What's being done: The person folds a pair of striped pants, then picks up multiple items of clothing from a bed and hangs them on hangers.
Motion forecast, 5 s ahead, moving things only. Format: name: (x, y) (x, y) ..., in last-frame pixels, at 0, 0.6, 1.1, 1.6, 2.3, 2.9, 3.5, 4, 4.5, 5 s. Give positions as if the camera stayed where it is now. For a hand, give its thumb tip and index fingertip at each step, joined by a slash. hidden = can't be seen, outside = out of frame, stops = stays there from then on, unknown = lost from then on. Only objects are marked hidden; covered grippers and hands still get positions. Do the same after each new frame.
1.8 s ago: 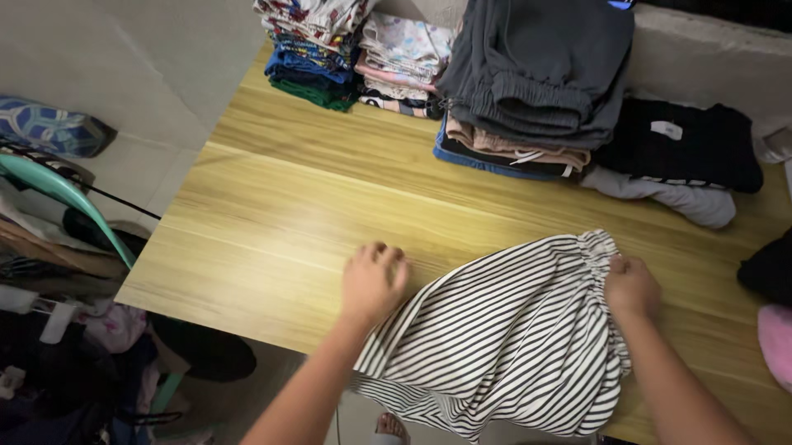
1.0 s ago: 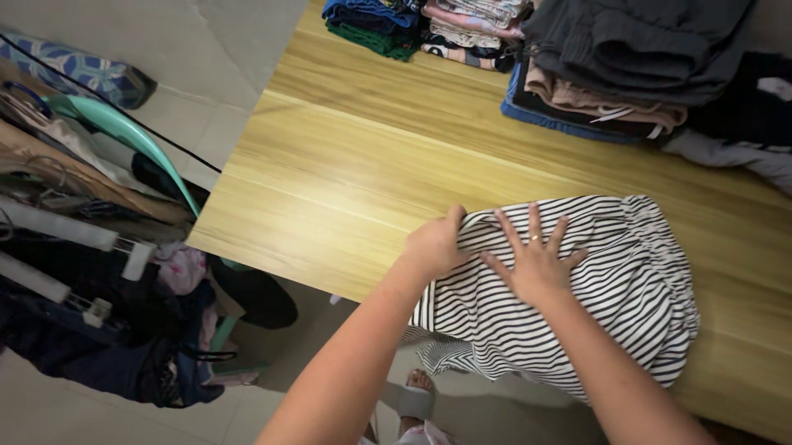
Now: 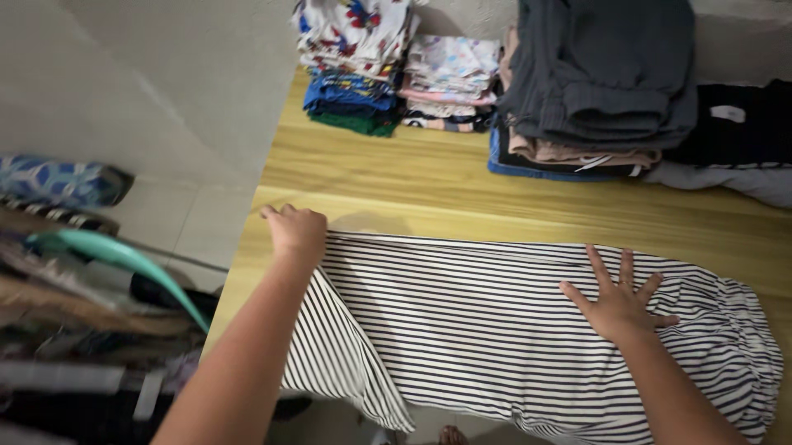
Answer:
black-and-white striped pants: (507, 331) (526, 297) (535, 298) (487, 260) (485, 262) (490, 263) (517, 267) (522, 252) (507, 263) (539, 275)
left hand: (306, 236)/(310, 233) (308, 202)/(307, 196) (322, 198)/(320, 193) (269, 171)/(271, 170) (303, 190)/(310, 164) (281, 208)/(303, 188) (415, 245)/(404, 209) (486, 260)/(492, 223) (558, 302)/(560, 262) (671, 389)/(673, 340)
right hand: (561, 284)/(591, 248) (611, 259)/(639, 225) (523, 253)/(534, 219) (518, 235)/(531, 201) (514, 228)/(528, 202) (515, 229)/(531, 202) (540, 274)/(563, 243) (567, 258)/(575, 231) (754, 368)/outside (785, 387)/outside

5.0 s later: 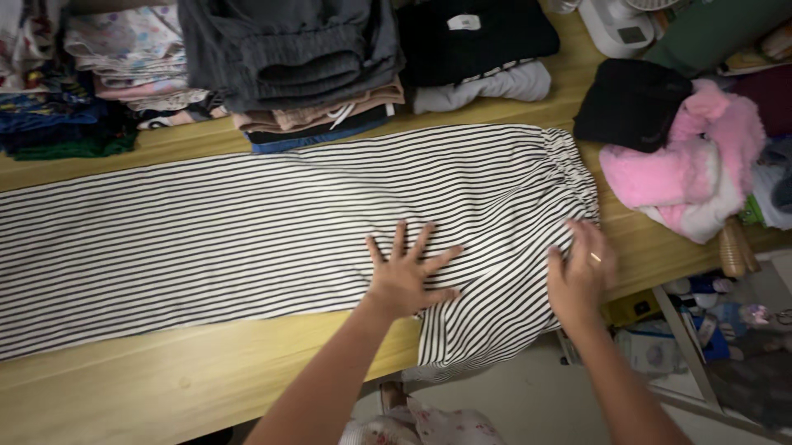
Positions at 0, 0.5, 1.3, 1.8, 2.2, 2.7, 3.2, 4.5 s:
black-and-white striped pants: (334, 235) (344, 238) (339, 239) (344, 231) (358, 234) (354, 228) (331, 242) (302, 285)
left hand: (456, 294)/(456, 248) (459, 302)/(463, 255) (454, 297)/(457, 248) (493, 356)/(518, 318) (485, 361)/(515, 318) (487, 377)/(515, 317) (535, 386)/(486, 332) (341, 398)/(335, 355)
right hand: (548, 250)/(568, 225) (617, 258)/(588, 248) (589, 244)/(595, 229) (622, 248)/(613, 246) (677, 262)/(708, 256) (557, 333)/(551, 323) (562, 287)/(545, 283) (528, 245)/(556, 231)

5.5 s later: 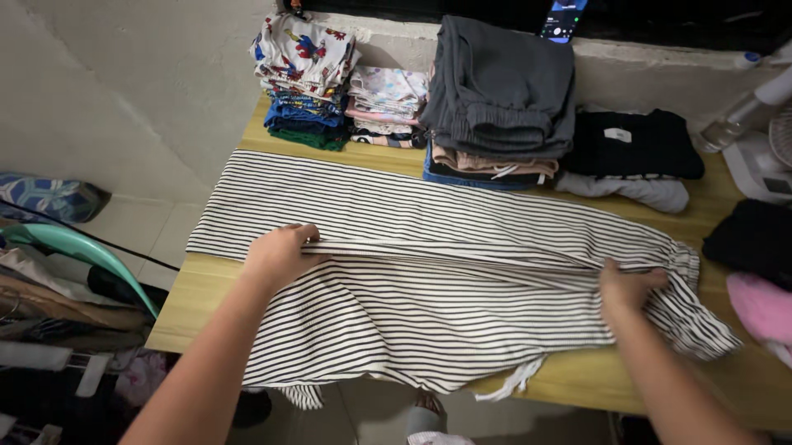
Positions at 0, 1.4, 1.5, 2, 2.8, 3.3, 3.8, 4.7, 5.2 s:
black-and-white striped pants: (439, 266) (452, 273) (452, 275) (440, 265) (415, 271) (424, 270) (419, 267) (452, 251) (447, 263)
left hand: (326, 259)/(314, 243) (317, 300)/(320, 286) (314, 296)/(318, 282) (412, 282)/(409, 275) (394, 246)/(391, 239) (396, 236)/(391, 229) (399, 219)/(392, 213) (437, 182)/(426, 183) (423, 215)/(409, 218)
right hand: (611, 261)/(666, 267) (468, 300)/(469, 287) (468, 295)/(469, 289) (474, 290)/(478, 272) (652, 348)/(666, 334) (623, 404)/(620, 376) (750, 370)/(735, 354) (620, 256)/(628, 230) (610, 257)/(620, 234)

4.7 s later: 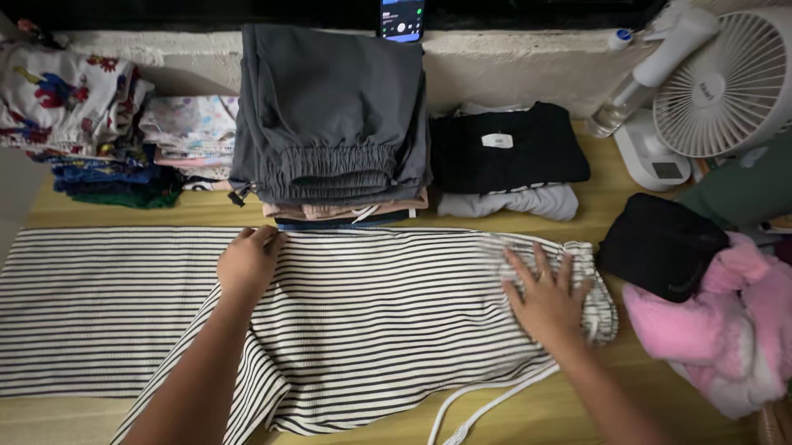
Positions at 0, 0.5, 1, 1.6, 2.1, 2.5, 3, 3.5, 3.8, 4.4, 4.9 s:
black-and-white striped pants: (316, 321) (317, 331) (304, 333) (247, 349) (241, 340) (255, 331) (241, 330) (190, 316) (208, 298) (225, 298) (172, 293)
left hand: (284, 236)/(275, 236) (270, 284)/(265, 280) (198, 314)/(211, 315) (147, 349)/(160, 342) (35, 418)/(44, 392) outside outside outside outside (0, 279)/outside outside
right hand: (511, 285)/(518, 251) (504, 285)/(512, 254) (348, 328)/(354, 291) (238, 333)/(232, 288) (227, 309)/(242, 279) (261, 274)/(282, 245) (214, 273)/(214, 249) (180, 257)/(200, 242) (179, 229)/(197, 220) (199, 242)/(214, 221) (186, 208)/(198, 196)

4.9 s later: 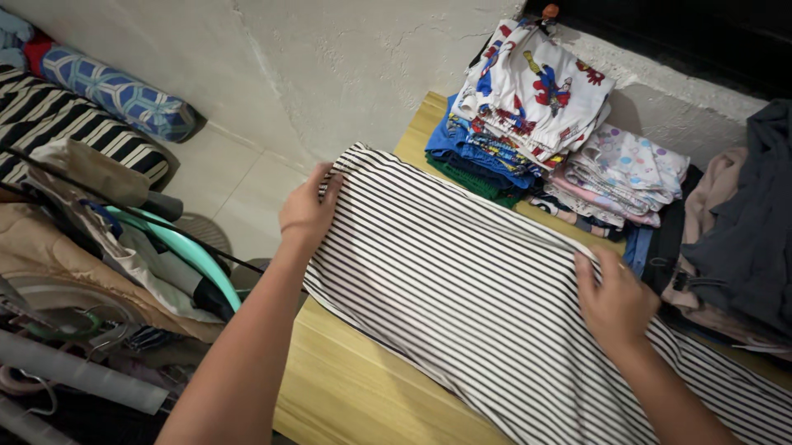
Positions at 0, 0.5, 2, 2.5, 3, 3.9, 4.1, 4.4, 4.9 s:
black-and-white striped pants: (557, 352) (575, 357) (641, 443) (643, 429) (652, 430) outside outside outside (654, 438)
left hand: (337, 178)/(331, 167) (350, 233)/(325, 239) (513, 355)/(509, 308) (637, 416)/(631, 362) (662, 430)/(670, 390) outside outside outside outside
right hand: (580, 258)/(592, 248) (513, 344)/(520, 301) (735, 394)/(753, 380) outside outside outside outside outside outside

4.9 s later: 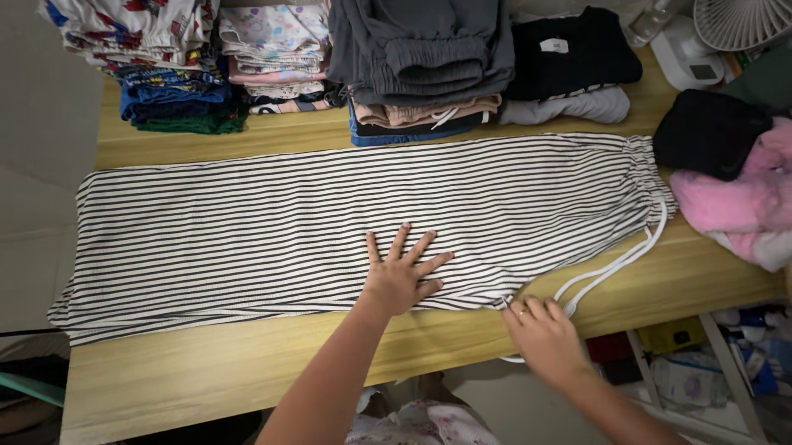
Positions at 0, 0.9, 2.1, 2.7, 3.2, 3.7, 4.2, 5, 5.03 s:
black-and-white striped pants: (377, 231) (371, 228) (350, 223) (369, 228) (365, 225) (344, 225) (339, 233) (347, 221) (348, 220)
left hand: (442, 287)/(451, 254) (460, 286)/(478, 256) (601, 280)/(593, 271) (618, 248)/(625, 263) (610, 323)/(612, 331) (583, 379)/(595, 398) (583, 404)/(581, 421) (601, 300)/(584, 316) (608, 298)/(596, 317)
right hand: (515, 327)/(508, 310) (477, 260)/(476, 239) (590, 297)/(588, 297) (652, 291)/(644, 280) (668, 316)/(649, 297) (634, 340)/(636, 325) (617, 333)/(606, 332) (647, 309)/(633, 314) (646, 308)/(632, 312)

